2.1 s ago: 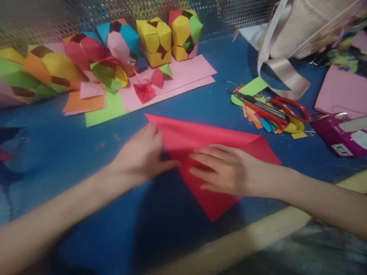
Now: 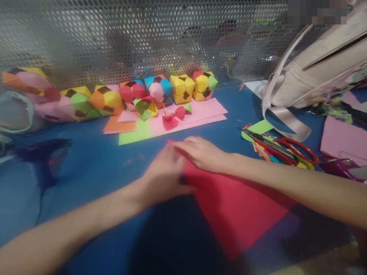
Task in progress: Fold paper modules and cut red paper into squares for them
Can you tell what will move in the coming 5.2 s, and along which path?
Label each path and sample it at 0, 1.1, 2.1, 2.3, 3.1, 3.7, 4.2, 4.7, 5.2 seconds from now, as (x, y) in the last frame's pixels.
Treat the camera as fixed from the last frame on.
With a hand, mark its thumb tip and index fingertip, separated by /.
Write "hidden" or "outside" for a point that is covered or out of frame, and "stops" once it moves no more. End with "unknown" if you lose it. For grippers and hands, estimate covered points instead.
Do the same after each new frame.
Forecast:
red paper sheet: (232, 195) (225, 189) (233, 197) (232, 198) (224, 189) (233, 193) (233, 187) (230, 190) (235, 179)
left hand: (195, 188)/(185, 157) (191, 186)/(180, 167) (195, 187)/(190, 153) (194, 186)/(186, 157) (191, 183)/(177, 164) (193, 168)/(189, 155) (195, 170)/(191, 151) (194, 173)/(194, 159) (203, 165)/(208, 153)
right hand: (186, 152)/(172, 144) (261, 176)/(245, 162) (177, 146)/(168, 144) (182, 149)/(172, 145) (240, 182)/(237, 163) (194, 183)/(189, 160) (206, 230)/(190, 189) (254, 161)/(251, 161) (258, 155)/(248, 147)

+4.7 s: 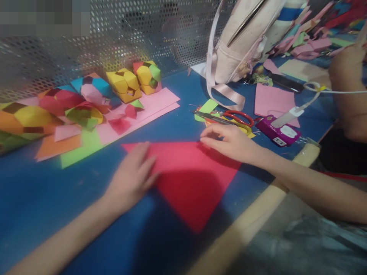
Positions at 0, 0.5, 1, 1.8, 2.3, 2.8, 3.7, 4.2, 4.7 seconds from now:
red paper sheet: (189, 176) (189, 165) (211, 114) (175, 166) (174, 160) (168, 149) (164, 138) stops
left hand: (156, 171)/(154, 158) (154, 163)/(158, 149) unknown
right hand: (201, 143)/(201, 143) (204, 136)/(196, 132) unknown

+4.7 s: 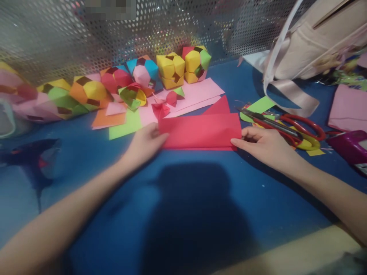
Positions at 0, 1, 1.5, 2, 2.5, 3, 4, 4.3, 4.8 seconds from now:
left hand: (169, 135)/(165, 136) (169, 135)/(164, 136) (169, 134)/(162, 136) (169, 135)/(163, 135) (167, 137)/(163, 126) (168, 140)/(170, 127) (163, 139)/(164, 137) (153, 129)/(156, 126) (210, 161)/(213, 159)
right hand: (230, 141)/(241, 148) (232, 142)/(234, 124) (233, 144)/(235, 121) (233, 145)/(232, 125) (233, 145)/(228, 129) (232, 146)/(222, 138) (232, 149)/(214, 150) (233, 148)/(216, 150) (228, 150)/(214, 149)

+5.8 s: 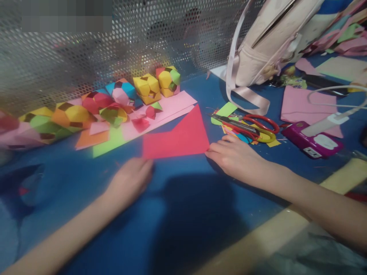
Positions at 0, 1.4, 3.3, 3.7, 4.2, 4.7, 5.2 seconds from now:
red paper sheet: (181, 141) (175, 142) (180, 160) (184, 157) (184, 146) (182, 148) (178, 147)
red and black utility knife: (236, 125) (236, 125) (236, 125) (236, 123) (233, 118) (228, 152) (227, 155)
left hand: (149, 170)/(152, 168) (140, 177)/(143, 169) (163, 193)/(172, 189) (175, 190)/(179, 183) (174, 179)/(174, 175) (167, 155)/(175, 139) (176, 157)/(186, 152)
right hand: (217, 154)/(212, 158) (205, 191)/(192, 162) (211, 183)/(204, 182) (237, 132)/(235, 130) (239, 127)/(236, 122) (244, 157)/(233, 152) (243, 161)/(231, 155)

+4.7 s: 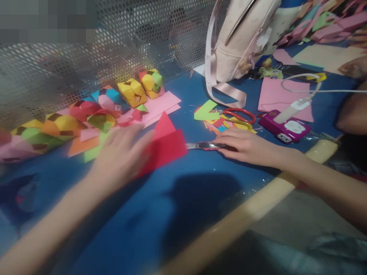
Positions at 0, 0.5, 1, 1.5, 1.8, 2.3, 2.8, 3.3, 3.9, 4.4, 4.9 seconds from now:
red and black utility knife: (210, 146) (210, 149) (209, 150) (209, 155) (208, 159) (205, 163) (196, 167) (185, 171) (173, 176) (165, 179) (161, 181)
left hand: (148, 154)/(154, 139) (162, 156)/(172, 150) (163, 156)/(172, 150) (163, 156)/(172, 151) (162, 158)/(172, 151) (163, 159)/(173, 151) (164, 159)/(174, 151) stops
right hand: (220, 149)/(211, 146) (220, 153)/(211, 148) (219, 154)/(211, 152) (218, 159)/(211, 156) (217, 165)/(208, 160) (214, 168)/(205, 163) (207, 173)/(198, 168) (198, 175)/(192, 174) (185, 179)/(181, 180) (178, 181)/(175, 183) (173, 182)/(171, 184)

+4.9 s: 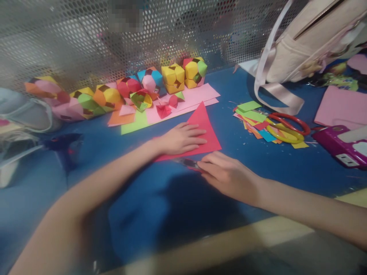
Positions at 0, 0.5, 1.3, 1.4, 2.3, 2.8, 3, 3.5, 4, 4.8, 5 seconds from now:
red paper sheet: (199, 135) (199, 135) (199, 136) (199, 136) (195, 137) (192, 136) (193, 136) (195, 134) (193, 135) (189, 145) (189, 145)
red and black utility knife: (195, 165) (187, 166) (179, 166) (178, 166) (242, 102) (252, 97) stops
rectangular red paper strip: hidden hidden hidden hidden hidden hidden hidden hidden hidden (204, 121) (212, 105)
left hand: (196, 149)/(204, 143) (196, 149)/(203, 144) (196, 149)/(204, 144) (195, 149)/(204, 144) (195, 143)/(202, 139) (185, 136)/(194, 132) (184, 134)/(192, 130) (191, 144)/(189, 125) (190, 151)/(190, 132) (175, 107)/(170, 92) (172, 108)/(166, 102)
right hand: (204, 170)/(199, 172) (195, 171)/(193, 173) (188, 172)/(187, 176) (187, 172)/(187, 176) (241, 111)/(237, 109) (301, 67)/(310, 49) (276, 83)/(275, 58) (233, 115)/(231, 99) (209, 144)/(209, 128) (232, 110)/(227, 113) (240, 103)/(237, 103)

